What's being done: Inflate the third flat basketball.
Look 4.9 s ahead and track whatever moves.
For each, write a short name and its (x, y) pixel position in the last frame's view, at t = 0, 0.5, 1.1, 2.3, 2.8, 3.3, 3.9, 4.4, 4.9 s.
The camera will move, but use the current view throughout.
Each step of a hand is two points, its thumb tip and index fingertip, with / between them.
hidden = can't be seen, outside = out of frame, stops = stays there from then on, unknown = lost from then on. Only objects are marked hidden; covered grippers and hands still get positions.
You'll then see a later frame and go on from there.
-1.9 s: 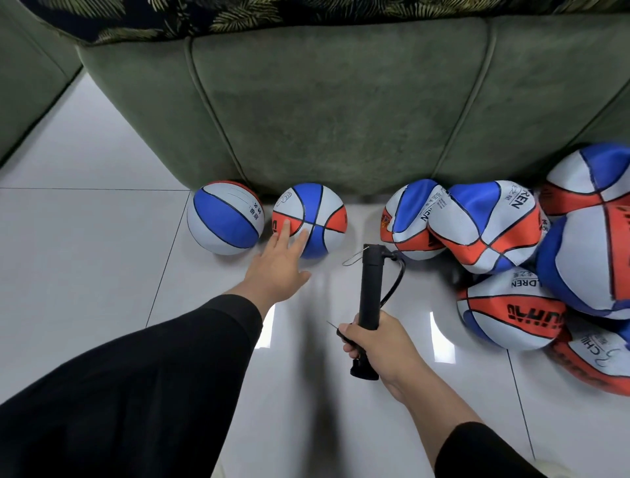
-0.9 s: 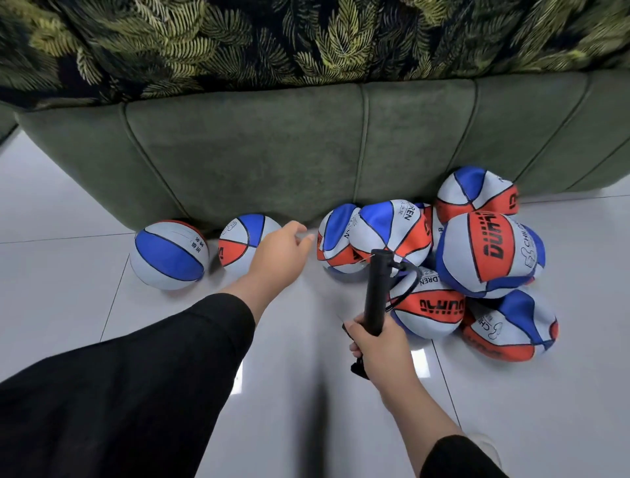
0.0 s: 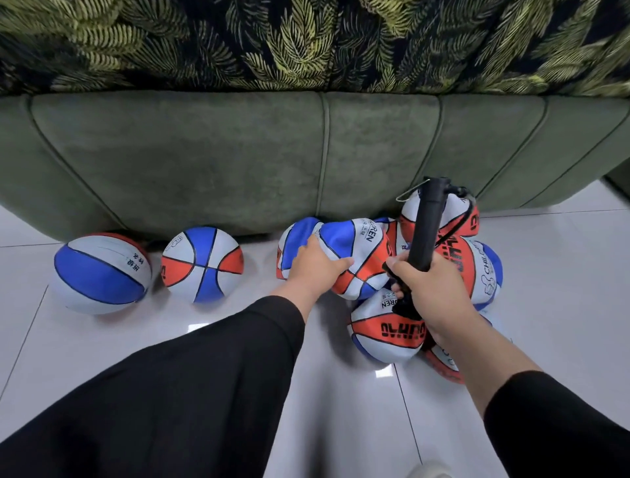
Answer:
black hand pump: (422, 246) (434, 241) (353, 177) (332, 71) outside outside outside outside (371, 28)
red, white and blue basketball: (354, 257) (350, 252) (251, 258) (123, 178) (119, 174) (176, 212) (142, 195) (118, 183) (147, 187)
left hand: (352, 259)/(318, 238) (333, 239)/(307, 235) (196, 242)/(202, 258) (117, 212)/(26, 110) outside/(76, 154) (37, 152)/(122, 192) (126, 182)/(104, 157) (56, 152)/(81, 172) outside/(29, 94)
right hand: (390, 258)/(393, 264) (401, 252)/(401, 257) (293, 207)/(297, 222) (243, 123)/(243, 134) (275, 61)/(281, 64) (258, 86)/(262, 92) (255, 76)/(253, 86) (268, 101)/(273, 106) (248, 123)/(244, 118)

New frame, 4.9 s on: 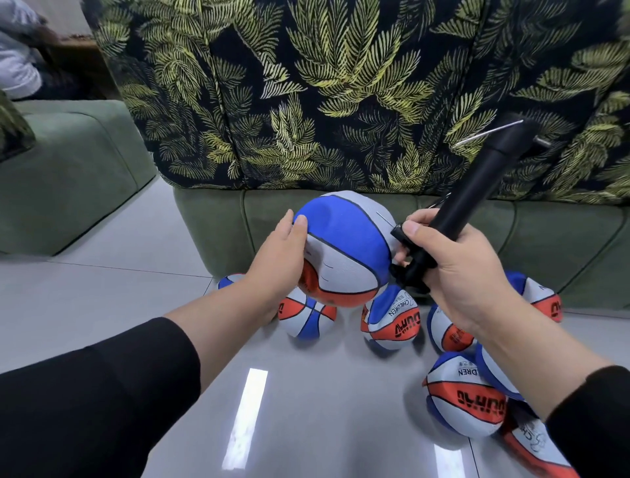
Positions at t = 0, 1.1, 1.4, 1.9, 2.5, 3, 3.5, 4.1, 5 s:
black hand pump: (463, 202) (456, 196) (442, 208) (481, 184) (474, 187) (462, 197) (471, 188) (455, 184) (451, 186)
red, white and blue basketball: (344, 248) (344, 249) (344, 254) (342, 250) (338, 227) (352, 247) (359, 249) (335, 225) (341, 224)
left hand: (303, 208)/(291, 203) (327, 223)/(317, 231) (330, 224)/(302, 201) (345, 244)/(302, 204) (313, 218)/(294, 214) (353, 235)/(306, 200) (370, 272)/(319, 192) (346, 246)/(289, 172) (349, 253)/(295, 170)
right hand: (403, 228)/(407, 228) (398, 229)/(404, 227) (391, 236)/(392, 234) (413, 208)/(418, 206) (410, 219)/(415, 216) (403, 220)/(410, 220) (408, 213)/(412, 212) (398, 220)/(404, 223) (402, 225)/(404, 231)

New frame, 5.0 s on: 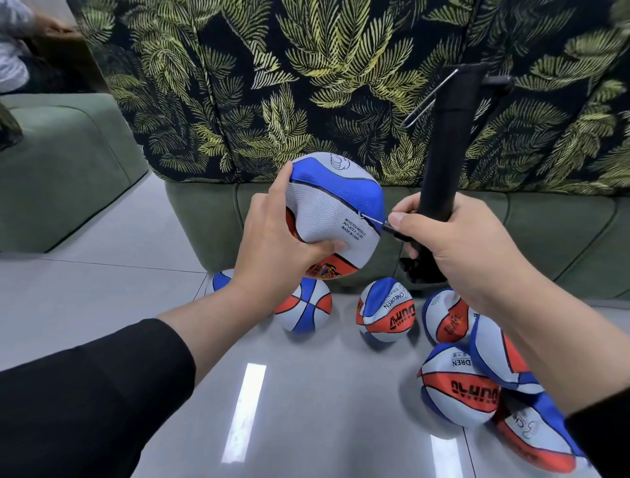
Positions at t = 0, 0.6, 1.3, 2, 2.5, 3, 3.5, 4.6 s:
black hand pump: (442, 174) (437, 181) (434, 182) (418, 194) (438, 169) (436, 166) (420, 187) (389, 350)
red, white and blue basketball: (333, 215) (335, 207) (354, 212) (350, 234) (346, 238) (352, 228) (353, 230) (320, 366)
left hand: (341, 244)/(285, 160) (340, 247)/(305, 155) (360, 250)/(322, 155) (362, 247)/(324, 181) (351, 239)/(314, 227) (364, 227)/(317, 215) (374, 240)/(326, 222) (331, 365)/(308, 344)
right hand: (393, 215)/(396, 221) (394, 222)/(403, 230) (388, 218)/(397, 226) (380, 228)/(386, 213) (393, 209)/(400, 209) (390, 207)/(398, 205) (383, 219)/(388, 218) (383, 350)/(381, 358)

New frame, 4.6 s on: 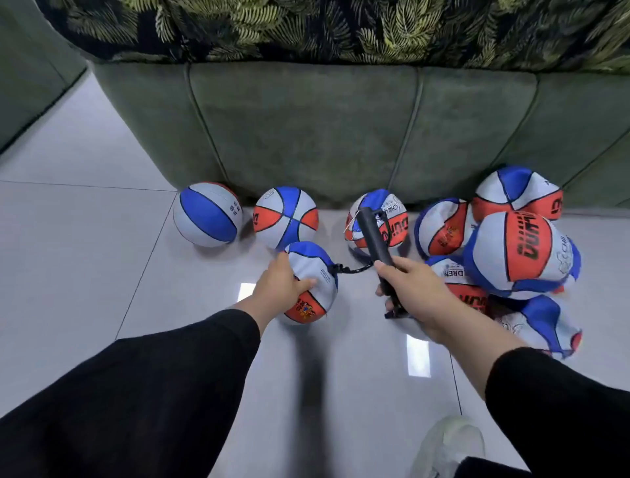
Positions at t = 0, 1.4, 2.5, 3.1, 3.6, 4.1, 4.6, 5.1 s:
black hand pump: (382, 262) (301, 308) (305, 316) (311, 312) (314, 316) (305, 310) (315, 310) (304, 314)
red, white and blue basketball: (306, 282) (298, 328) stops
left hand: (318, 281)/(292, 261) (312, 278)/(310, 282) (299, 279)/(298, 279) (308, 278)/(310, 283) (316, 302)/(317, 303) (298, 277)/(300, 278) (320, 288)/(321, 293) (302, 289)/(305, 292)
right hand: (376, 263)/(373, 272) (340, 319)/(329, 346) (374, 354)/(347, 367) (372, 346)/(346, 357) (369, 334)/(345, 354) (377, 351)/(351, 363) (367, 339)/(343, 352) (368, 341)/(345, 353)

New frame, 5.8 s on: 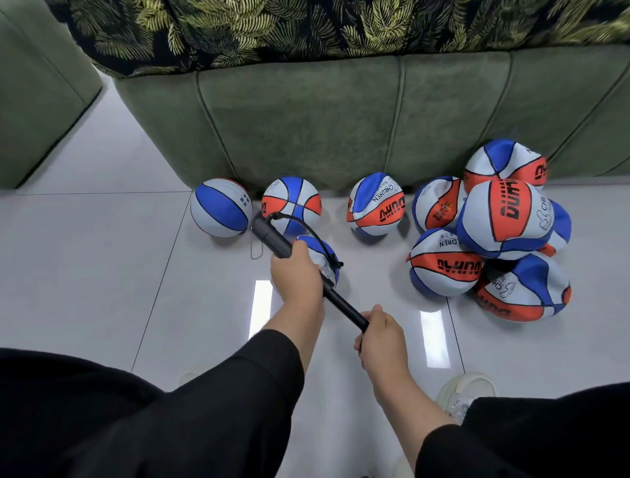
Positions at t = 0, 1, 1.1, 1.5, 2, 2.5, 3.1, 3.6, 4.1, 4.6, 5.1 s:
black hand pump: (311, 276) (318, 272) (316, 275) (306, 271) (316, 271) (317, 273) (313, 270) (325, 268) (328, 270) (315, 266) (325, 272)
left hand: (299, 246)/(301, 247) (323, 259)/(324, 261) (322, 264)/(324, 265) (295, 241)/(297, 246) (321, 253)/(321, 256) (318, 256)/(320, 257) (301, 239)/(303, 242) (329, 253)/(331, 257) (329, 255)/(334, 261) (306, 238)/(309, 245) (329, 255)/(334, 262)
right hand: (377, 308)/(355, 318) (368, 293)/(349, 308) (364, 292)/(347, 310) (376, 301)/(356, 310) (363, 287)/(343, 301) (374, 291)/(356, 305) (379, 308)/(360, 310) (369, 288)/(349, 301) (378, 290)/(358, 303) (381, 299)/(357, 308) (369, 288)/(349, 308)

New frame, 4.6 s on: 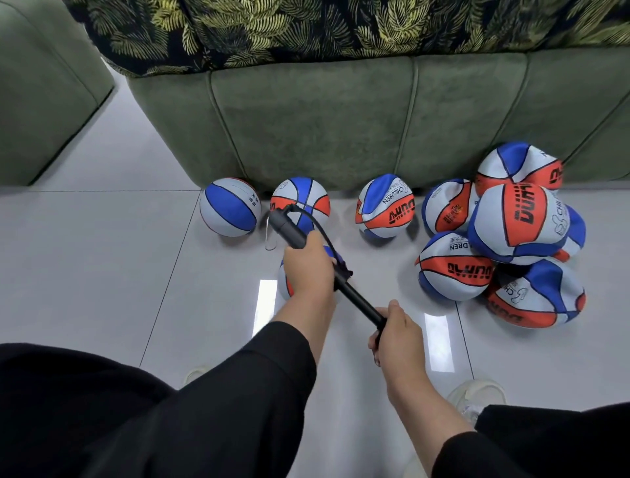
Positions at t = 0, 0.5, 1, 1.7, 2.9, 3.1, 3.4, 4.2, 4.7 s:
left hand: (316, 240)/(320, 246) (340, 257)/(344, 264) (330, 245)/(334, 252) (314, 232)/(316, 238) (336, 254)/(341, 259) (323, 241)/(326, 247) (319, 240)/(323, 245) (311, 237)/(314, 243) (323, 238)/(326, 245)
right hand: (392, 303)/(367, 311) (380, 291)/(358, 311) (389, 286)/(366, 299) (389, 294)/(366, 304) (378, 281)/(357, 295) (380, 282)/(358, 291) (387, 287)/(368, 298) (389, 289)/(369, 298) (380, 281)/(358, 293)

